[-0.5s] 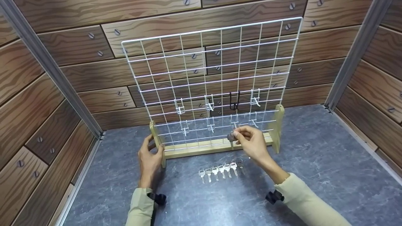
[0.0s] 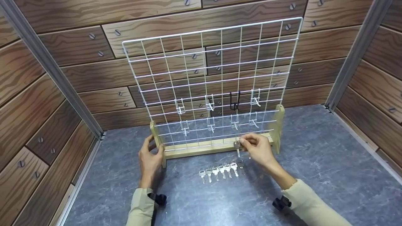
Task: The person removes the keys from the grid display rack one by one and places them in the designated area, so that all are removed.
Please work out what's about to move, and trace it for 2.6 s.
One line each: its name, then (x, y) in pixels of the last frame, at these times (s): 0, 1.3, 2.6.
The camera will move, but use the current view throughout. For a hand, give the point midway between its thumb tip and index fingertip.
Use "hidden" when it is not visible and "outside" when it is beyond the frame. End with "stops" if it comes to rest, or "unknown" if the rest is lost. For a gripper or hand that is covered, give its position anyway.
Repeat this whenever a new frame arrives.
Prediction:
silver key: (237, 148) (246, 163) (247, 165)
right hand: (244, 142) (251, 158) (253, 161)

